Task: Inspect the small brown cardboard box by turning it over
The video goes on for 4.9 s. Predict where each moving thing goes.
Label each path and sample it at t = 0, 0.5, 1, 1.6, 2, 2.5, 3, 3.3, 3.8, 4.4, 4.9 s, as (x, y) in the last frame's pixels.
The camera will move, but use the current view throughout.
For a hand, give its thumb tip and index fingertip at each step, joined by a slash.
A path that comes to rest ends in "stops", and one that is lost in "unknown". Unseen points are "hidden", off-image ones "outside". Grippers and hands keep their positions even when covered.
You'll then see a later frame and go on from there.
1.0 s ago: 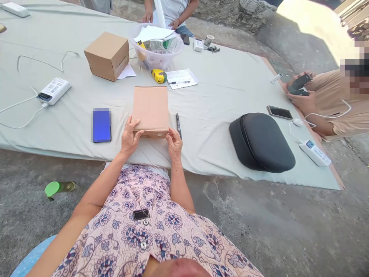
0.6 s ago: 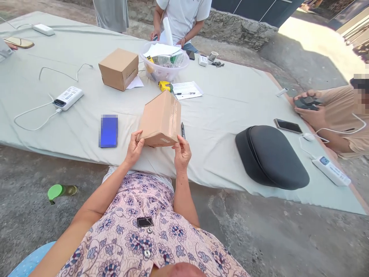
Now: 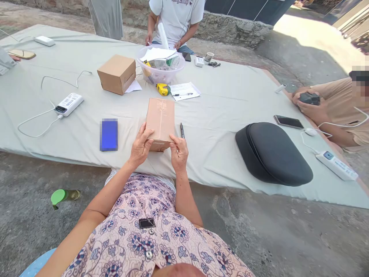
small taped brown cardboard box: (160, 123) (153, 123) (153, 122) (159, 125) (157, 125) (155, 126) (160, 126) (163, 131) (164, 125) (164, 117) (162, 119)
left hand: (151, 141)/(152, 129) (142, 139)/(144, 130) (136, 138)/(138, 130) (138, 138)/(140, 135) (144, 139)/(140, 134) (139, 136)/(139, 135) (148, 140)/(141, 130) (153, 145)/(139, 129) (163, 139)/(141, 121) (160, 119)/(144, 107) (145, 137)/(143, 131)
right hand: (172, 143)/(169, 136) (162, 147)/(164, 138) (167, 146)/(167, 139) (170, 144)/(170, 140) (167, 145)/(168, 137) (164, 149)/(168, 137) (173, 145)/(175, 136) (180, 147)/(181, 138) (170, 138)/(183, 130) (173, 117)/(180, 116) (170, 139)/(170, 138)

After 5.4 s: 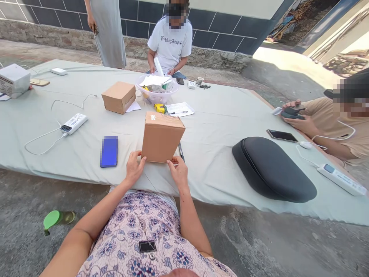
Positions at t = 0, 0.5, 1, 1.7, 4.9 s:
small taped brown cardboard box: (162, 137) (158, 146) stops
left hand: (144, 157)/(143, 154) (151, 156)/(143, 150) (154, 156)/(142, 149) (156, 157)/(141, 147) (157, 159)/(142, 148)
right hand: (169, 160)/(170, 160) (171, 157)/(175, 160) (161, 158)/(173, 157) (162, 158)/(172, 157) unknown

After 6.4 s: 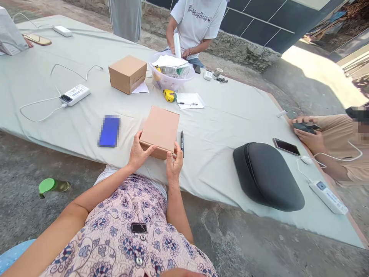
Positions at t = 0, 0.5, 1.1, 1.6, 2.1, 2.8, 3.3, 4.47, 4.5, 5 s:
small taped brown cardboard box: (160, 132) (159, 132) (160, 131) (163, 137) (165, 138) (162, 137) (157, 134) (163, 135) (163, 135) (163, 130)
left hand: (156, 145)/(142, 131) (149, 147)/(143, 134) (142, 150)/(142, 137) (154, 152)/(141, 135) (160, 156)/(141, 134) (156, 154)/(139, 134) (151, 151)/(136, 131) (149, 136)/(149, 130) (149, 137)/(150, 130) (150, 140)/(154, 131)
right hand: (169, 152)/(174, 143) (167, 153)/(172, 145) (166, 157)/(167, 156) (168, 156)/(176, 153) (168, 155)/(179, 151) (169, 156)/(176, 150) (169, 156)/(173, 149) (182, 156)/(178, 148) (182, 157)/(178, 148) (184, 155)/(181, 146)

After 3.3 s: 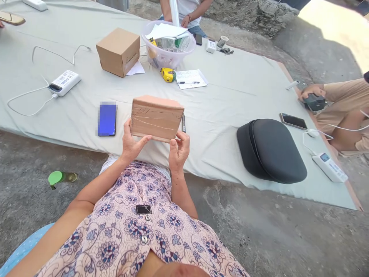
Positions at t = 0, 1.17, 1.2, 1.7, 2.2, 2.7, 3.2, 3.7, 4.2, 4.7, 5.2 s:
small taped brown cardboard box: (157, 119) (161, 122) (161, 121) (161, 115) (158, 108) (159, 102) (162, 101) (163, 101) (163, 101) (161, 101) (166, 99)
black marker pen: (184, 123) (184, 123) (184, 123) (184, 123) (184, 123) (184, 123) (187, 129) (184, 140) (190, 138) (190, 136) (184, 129)
left hand: (151, 137)/(134, 118) (148, 122)/(148, 115) (148, 122)/(148, 115) (150, 126)/(153, 116) (148, 122)/(155, 118) (151, 118)/(156, 111) (154, 121)/(155, 111) (154, 119)/(155, 110) (151, 120)/(155, 110) (150, 119)/(155, 109) (109, 112)/(103, 106)
right hand: (171, 141)/(174, 133) (185, 140)/(180, 131) (185, 140)/(180, 132) (186, 139)/(182, 130) (164, 136)/(165, 130) (184, 129)/(187, 124) (179, 135)/(183, 128) (180, 142)/(181, 138) (189, 138)/(187, 135) (189, 135)/(187, 133) (174, 135)/(180, 129)

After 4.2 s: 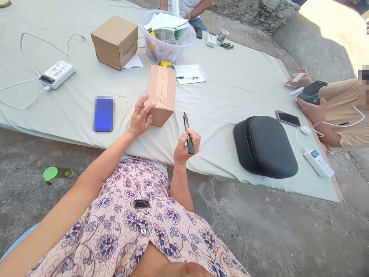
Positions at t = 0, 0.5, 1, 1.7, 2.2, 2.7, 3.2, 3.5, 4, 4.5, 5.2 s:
black marker pen: (188, 133) (187, 131) (184, 124) (186, 120) stops
smartphone with blue-purple screen: (104, 114) (104, 114) (104, 114) (104, 114) (113, 116) (161, 129) (161, 127) (131, 117) (106, 117) (104, 120) (104, 120)
left hand: (149, 115)/(153, 105) (147, 114)/(153, 104) (105, 106)/(99, 100) unknown
right hand: (186, 133)/(184, 131) (186, 131)/(184, 128) (171, 131)/(178, 125) (184, 127)/(189, 123) (185, 133)/(184, 129) (160, 155)/(158, 137) (158, 152)/(158, 134) (160, 147)/(159, 134) (166, 130)/(169, 122) (163, 130)/(168, 121) (159, 134)/(162, 121)

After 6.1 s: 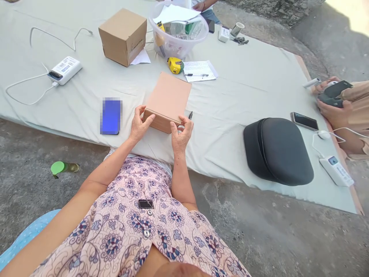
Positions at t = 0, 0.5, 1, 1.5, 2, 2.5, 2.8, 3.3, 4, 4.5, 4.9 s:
small taped brown cardboard box: (167, 102) (169, 101) (169, 101) (173, 100) (169, 100) (168, 100) (168, 100) (172, 103) (172, 103) (172, 102) (175, 106)
left hand: (154, 115)/(147, 105) (160, 114)/(148, 98) (163, 117)/(147, 100) (157, 118)/(154, 102) (168, 125)/(154, 105) (167, 125)/(155, 106) (166, 125)/(155, 105) (145, 112)/(148, 101) (143, 106)/(140, 94) (139, 109)/(139, 109) (140, 115)/(140, 101)
right hand: (172, 122)/(178, 116) (169, 119)/(177, 116) (172, 120)/(176, 116) (169, 126)/(167, 120) (169, 121)/(168, 118) (186, 104)/(185, 101) (188, 102)/(187, 100) (187, 118)/(188, 115) (185, 122)/(185, 118) (184, 128)/(186, 122) (187, 130)/(196, 120)

